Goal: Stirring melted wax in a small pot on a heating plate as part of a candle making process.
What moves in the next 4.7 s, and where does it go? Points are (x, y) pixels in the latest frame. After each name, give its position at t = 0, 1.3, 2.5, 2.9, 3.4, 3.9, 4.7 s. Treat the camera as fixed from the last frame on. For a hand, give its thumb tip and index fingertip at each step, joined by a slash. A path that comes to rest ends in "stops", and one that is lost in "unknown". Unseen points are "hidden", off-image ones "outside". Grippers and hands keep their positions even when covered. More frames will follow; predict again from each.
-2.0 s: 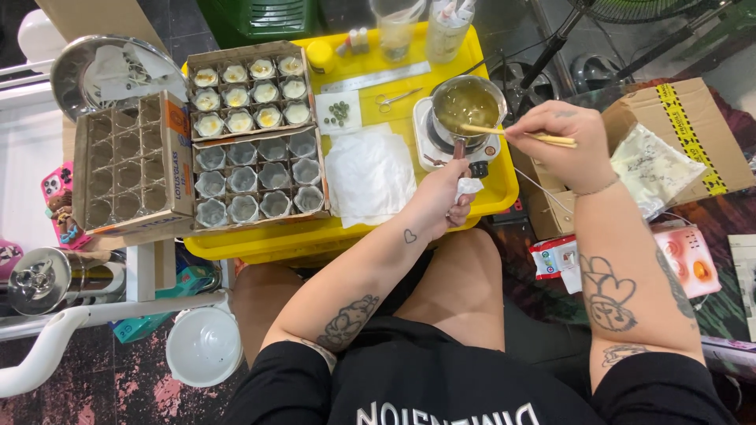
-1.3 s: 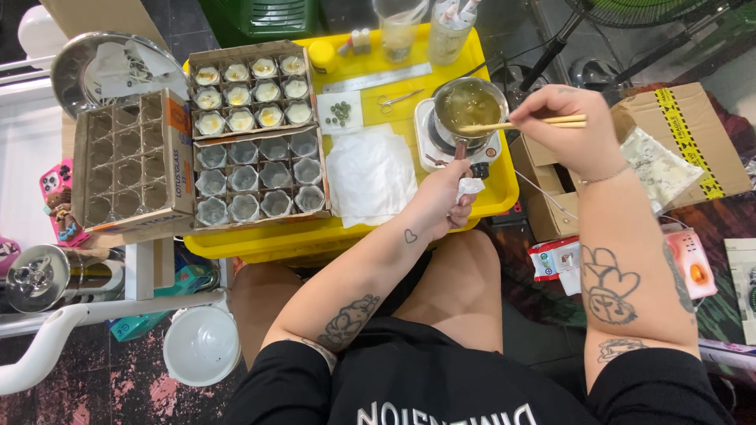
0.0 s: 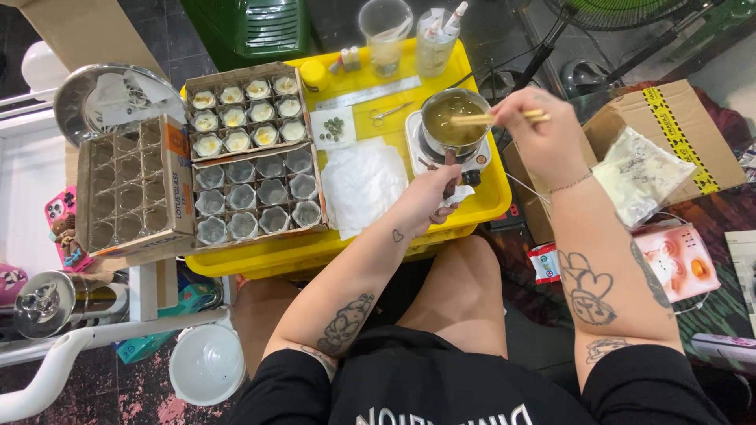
pair of wooden chopsticks: (501, 118) (504, 96) (491, 112) (522, 87) (534, 85) (525, 88) (501, 88)
right hand: (502, 108)/(503, 115) (525, 77)/(517, 92) (497, 103)/(501, 106) (540, 68)/(535, 83) (552, 59)/(545, 77) (531, 57)/(531, 82) (490, 60)/(509, 77)

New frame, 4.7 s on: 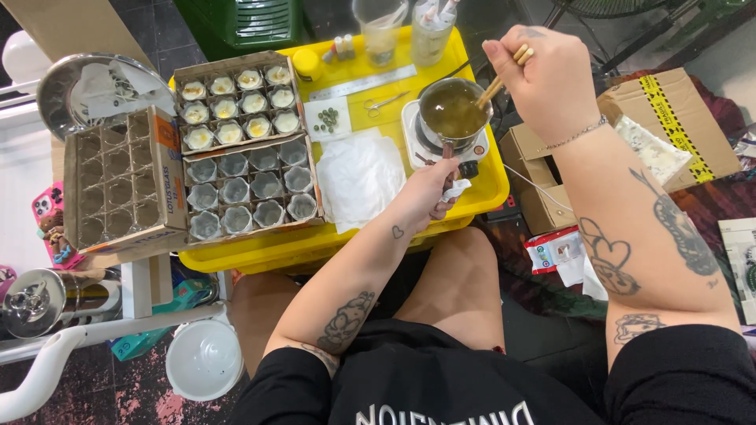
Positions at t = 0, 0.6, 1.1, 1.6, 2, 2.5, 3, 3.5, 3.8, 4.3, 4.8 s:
pair of wooden chopsticks: (503, 78) (479, 100) (518, 64) (495, 54) (530, 50) (503, 70) (510, 87) (508, 91) (487, 108) (515, 112) (497, 100)
right hand: (492, 48)/(512, 66) (468, 56)/(481, 84) (525, 11)/(529, 44) (493, 26)/(498, 37) (534, 8)/(533, 29) (497, 31)/(503, 52) (500, 42)/(513, 67) (500, 57)/(520, 78) (477, 93)/(483, 99) (508, 90)/(517, 108) (501, 80)/(500, 91)

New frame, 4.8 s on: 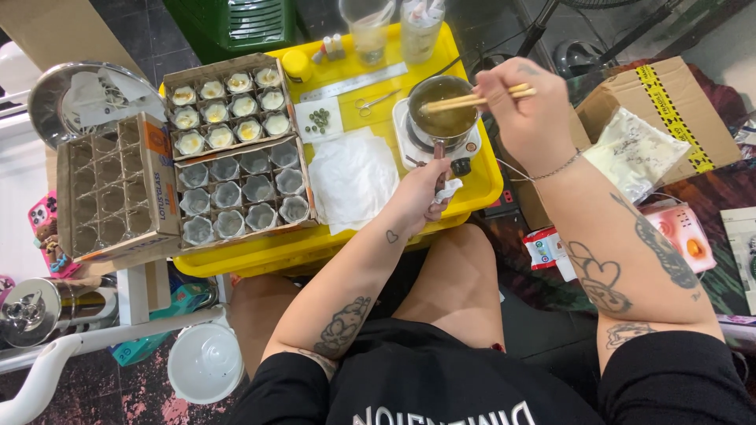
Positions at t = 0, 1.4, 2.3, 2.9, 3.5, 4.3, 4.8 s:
pair of wooden chopsticks: (477, 99) (477, 112) (501, 91) (495, 98) (489, 96) (485, 101) (486, 105)
right hand: (479, 79)/(480, 90) (481, 85)/(486, 105) (500, 66)/(500, 84) (492, 82)/(493, 94) (507, 75)/(501, 90) (505, 84)/(499, 97) (505, 85)/(500, 98)

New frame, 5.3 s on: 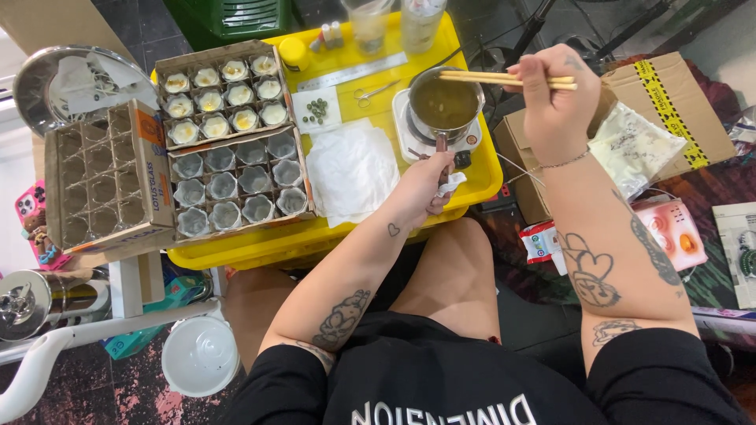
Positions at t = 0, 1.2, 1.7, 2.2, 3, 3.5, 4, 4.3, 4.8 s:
pair of wooden chopsticks: (508, 79) (518, 86) (510, 84) (516, 84) (489, 84) (492, 94) (492, 103) (480, 117) (490, 117)
right hand: (527, 60)/(519, 76) (527, 67)/(526, 83) (517, 72)/(520, 84) (514, 59)/(524, 77) (478, 70)/(492, 80) (483, 85)/(491, 88) (486, 96)/(489, 98) (472, 114)/(479, 114) (487, 101)/(491, 110)

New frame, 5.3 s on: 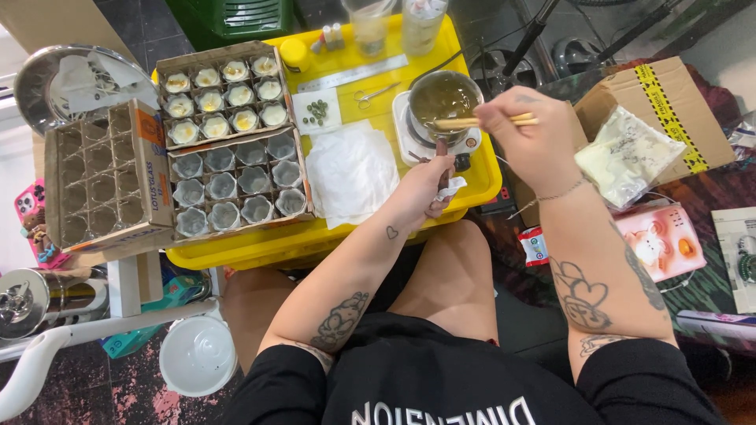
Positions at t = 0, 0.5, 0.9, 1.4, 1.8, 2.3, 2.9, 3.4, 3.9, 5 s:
pair of wooden chopsticks: (486, 122) (485, 124) (495, 127) (503, 121) (504, 118) (501, 110) (495, 111) (483, 114) stops
crumpled white tissue: (452, 185) (452, 186) (453, 187) (455, 187) (455, 187) (456, 185) (455, 185) (456, 184) (459, 186) (470, 187)
right hand: (482, 107)/(485, 112) (478, 113)/(483, 115) (489, 103)/(498, 119) (498, 97)/(505, 112) (495, 103)/(505, 114) (491, 103)/(499, 106) (484, 105)/(491, 107) (470, 107)/(478, 108) (466, 104)/(474, 110) (468, 97)/(478, 110)

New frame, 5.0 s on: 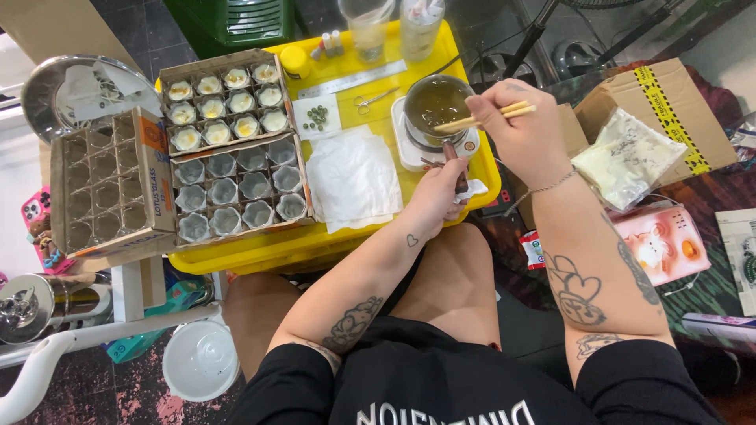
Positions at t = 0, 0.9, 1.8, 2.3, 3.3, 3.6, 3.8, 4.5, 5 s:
pair of wooden chopsticks: (484, 117) (502, 102) (484, 106) (477, 118) (483, 102) (513, 108) (482, 108) (480, 116) (493, 121)
crumpled white tissue: (474, 189) (473, 193) (476, 191) (482, 188) (480, 192) (479, 234) (475, 267) (422, 285) (389, 210)
left hand: (463, 158)/(465, 180) (463, 161)/(464, 186) (465, 157)/(466, 182) (470, 152)/(468, 180) (469, 146)/(479, 183) (472, 195)/(478, 222) (478, 234)/(475, 254) (422, 260)/(420, 273) (404, 201)/(387, 201)
right hand: (472, 100)/(482, 112) (494, 77)/(499, 97) (474, 92)/(477, 102) (467, 102)/(473, 117) (469, 91)/(477, 103) (501, 79)/(508, 105) (471, 90)/(477, 106) (474, 109)/(477, 116) (483, 100)/(488, 117)

